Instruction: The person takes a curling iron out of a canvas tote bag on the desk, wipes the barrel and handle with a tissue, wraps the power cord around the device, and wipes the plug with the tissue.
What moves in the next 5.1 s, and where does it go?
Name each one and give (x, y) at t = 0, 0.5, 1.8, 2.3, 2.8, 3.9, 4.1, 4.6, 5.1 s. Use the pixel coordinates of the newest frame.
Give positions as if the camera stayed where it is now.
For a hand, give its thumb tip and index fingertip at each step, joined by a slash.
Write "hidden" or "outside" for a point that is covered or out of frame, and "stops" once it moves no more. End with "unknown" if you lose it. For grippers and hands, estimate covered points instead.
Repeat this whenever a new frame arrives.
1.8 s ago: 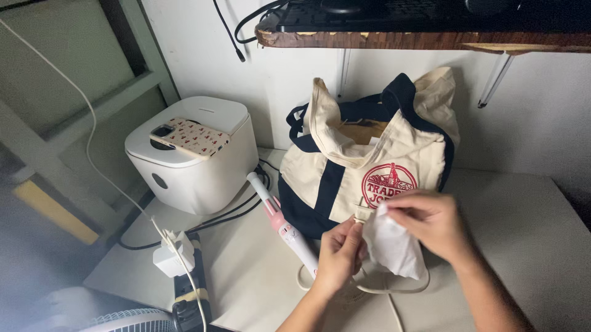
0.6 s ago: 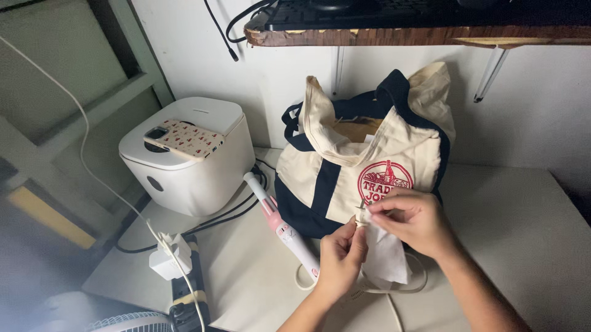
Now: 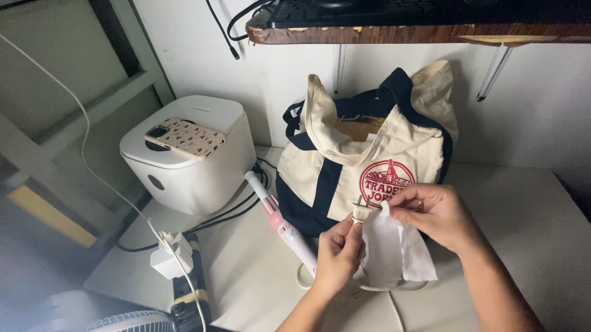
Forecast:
white tissue: (395, 247) (381, 253) (379, 259) (392, 253) (379, 264) (374, 258) (374, 262) (387, 250) (377, 260)
left hand: (359, 226)/(369, 214) (364, 230)/(365, 210) (353, 228)/(365, 213) (350, 222)/(361, 210) (355, 227)/(360, 210) (349, 225)/(353, 213) (351, 225)/(355, 213) (351, 228)/(357, 213) (347, 224)/(353, 207)
right hand: (394, 213)/(390, 203) (375, 222)/(376, 210) (371, 228)/(362, 221) (393, 225)/(389, 212) (373, 229)/(364, 219) (365, 222)/(360, 217) (360, 226)/(356, 218) (381, 225)/(377, 217) (365, 228)/(357, 217)

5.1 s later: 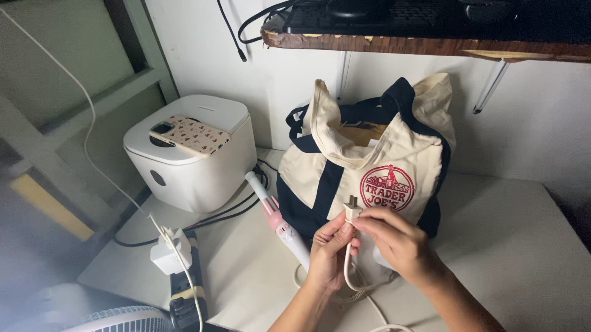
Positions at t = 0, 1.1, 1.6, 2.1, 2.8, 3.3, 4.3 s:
white tissue: (377, 260) (383, 257) (388, 257) (390, 259) (386, 256) (390, 260) (386, 255)
curling iron's white plug and cord: (352, 213) (360, 217) (363, 221) stops
left hand: (348, 226)/(353, 209) (355, 231)/(358, 217) (359, 234)/(362, 220) (361, 235)/(364, 221) (355, 229)/(359, 217) (356, 232)/(358, 219) (361, 234)/(362, 220)
right hand: (366, 229)/(359, 218) (370, 228)/(363, 215) (376, 224)/(375, 217) stops

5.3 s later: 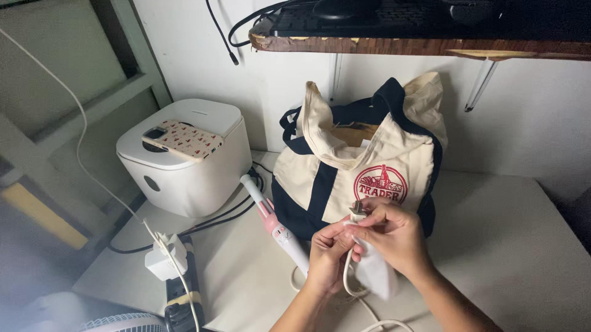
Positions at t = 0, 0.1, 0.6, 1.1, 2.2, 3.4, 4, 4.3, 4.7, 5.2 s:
white tissue: (375, 268) (375, 267) (396, 231) (395, 233) (371, 250) (376, 258) (378, 258) (397, 250) (404, 235) (385, 246)
curling iron's white plug and cord: (357, 216) (357, 216) (352, 203) (360, 207) (360, 205) (367, 209) (364, 213) (367, 214) (360, 214) (350, 208)
left hand: (350, 232)/(354, 218) (351, 235)/(353, 219) (342, 225)/(349, 204) (354, 230)/(354, 203) (357, 235)/(359, 213) (358, 237)/(365, 222) (358, 235)/(351, 206) (358, 234)/(353, 206) (354, 227)/(361, 217) (340, 221)/(354, 226)
right hand: (355, 233)/(363, 228) (359, 232)/(365, 228) (411, 200)/(406, 193) (399, 208)/(396, 197) (357, 228)/(370, 195) (358, 227)/(367, 208) (361, 231)/(363, 210) (394, 220)/(386, 198) (408, 208)/(404, 197) (375, 221)/(370, 210)

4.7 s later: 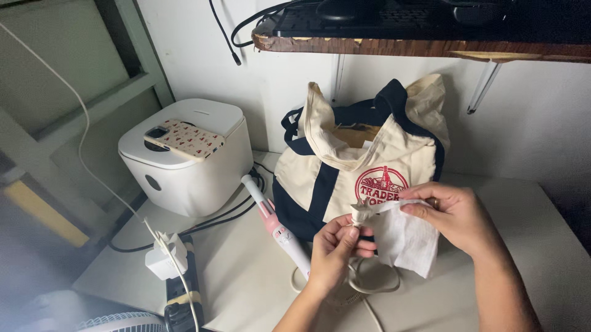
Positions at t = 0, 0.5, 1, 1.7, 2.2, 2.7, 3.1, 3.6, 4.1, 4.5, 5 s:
white tissue: (404, 237) (385, 248) (373, 266) (379, 266) (375, 274) (409, 256) (376, 250) (377, 254) (377, 258) stops
left hand: (354, 227)/(361, 218) (341, 222)/(354, 227) (355, 234)/(361, 239) (348, 229)/(356, 237) (347, 226)/(357, 226) (345, 226)/(361, 218) (348, 227)/(362, 216) (349, 227)/(362, 215) (354, 231)/(364, 217) (360, 234)/(368, 219) (360, 235)/(370, 219)
right hand: (409, 209)/(404, 198) (375, 222)/(370, 211) (346, 232)/(346, 202) (355, 235)/(348, 205) (354, 246)/(345, 202) (391, 217)/(392, 209) (374, 222)/(365, 209) (369, 221)/(366, 211) (374, 219)/(369, 210) (372, 225)/(370, 215) (372, 224)/(372, 216)

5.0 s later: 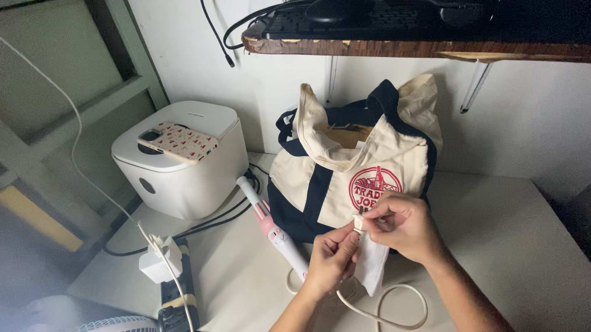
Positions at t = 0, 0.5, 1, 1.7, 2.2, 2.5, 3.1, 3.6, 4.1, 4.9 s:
white tissue: (371, 262) (407, 266) (359, 269) (357, 268) (355, 266) (355, 269) (353, 267) (352, 270) (350, 272) (360, 272)
curling iron's white plug and cord: (359, 223) (352, 218) (344, 216) (344, 218) (342, 216) (344, 216) (337, 217) stops
left hand: (355, 236)/(365, 221) (341, 228)/(356, 218) (336, 227)/(351, 218) (338, 231)/(346, 211) (339, 232)/(344, 212) (340, 232)/(351, 221) (332, 227)/(343, 220) (334, 228)/(348, 223) (336, 228)/(348, 229) (334, 227)/(347, 234)
right hand: (367, 226)/(366, 218) (387, 218)/(383, 214) (349, 234)/(345, 216) (351, 230)/(356, 218) (354, 231)/(349, 225) (352, 234)/(342, 225) (355, 230)/(349, 221) (349, 231)/(348, 224) (349, 231)/(344, 224) (357, 228)/(355, 220)

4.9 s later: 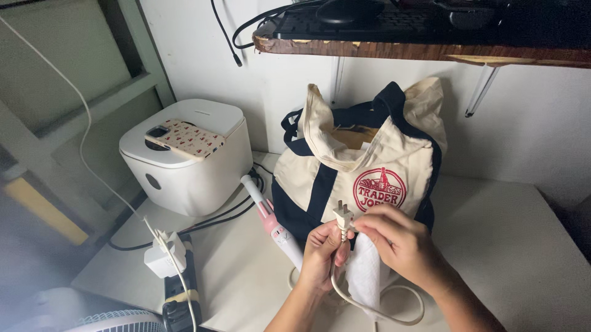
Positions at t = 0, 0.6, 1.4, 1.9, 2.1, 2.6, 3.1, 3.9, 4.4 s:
white tissue: (364, 272) (373, 258) (366, 264) (359, 253) (364, 258) (366, 257) (363, 259) (395, 246) (377, 263)
curling iron's white plug and cord: (343, 218) (351, 218) (354, 219) (355, 222) (354, 222) (356, 222) (347, 217) (339, 217) (345, 217)
left hand: (338, 227)/(351, 234) (346, 229)/(350, 220) (352, 237)/(354, 233) (348, 235)/(352, 228) (348, 236)/(348, 230) (351, 238)/(352, 227) (347, 231)/(352, 226) (339, 227)/(356, 227) (338, 225)/(351, 244)
right hand: (362, 229)/(360, 221) (364, 224)/(367, 211) (355, 230)/(352, 221) (364, 230)/(369, 228) (371, 230)/(372, 225) (369, 224)/(368, 219) (358, 226)/(357, 219) (392, 210)/(383, 197) (352, 229)/(350, 217)

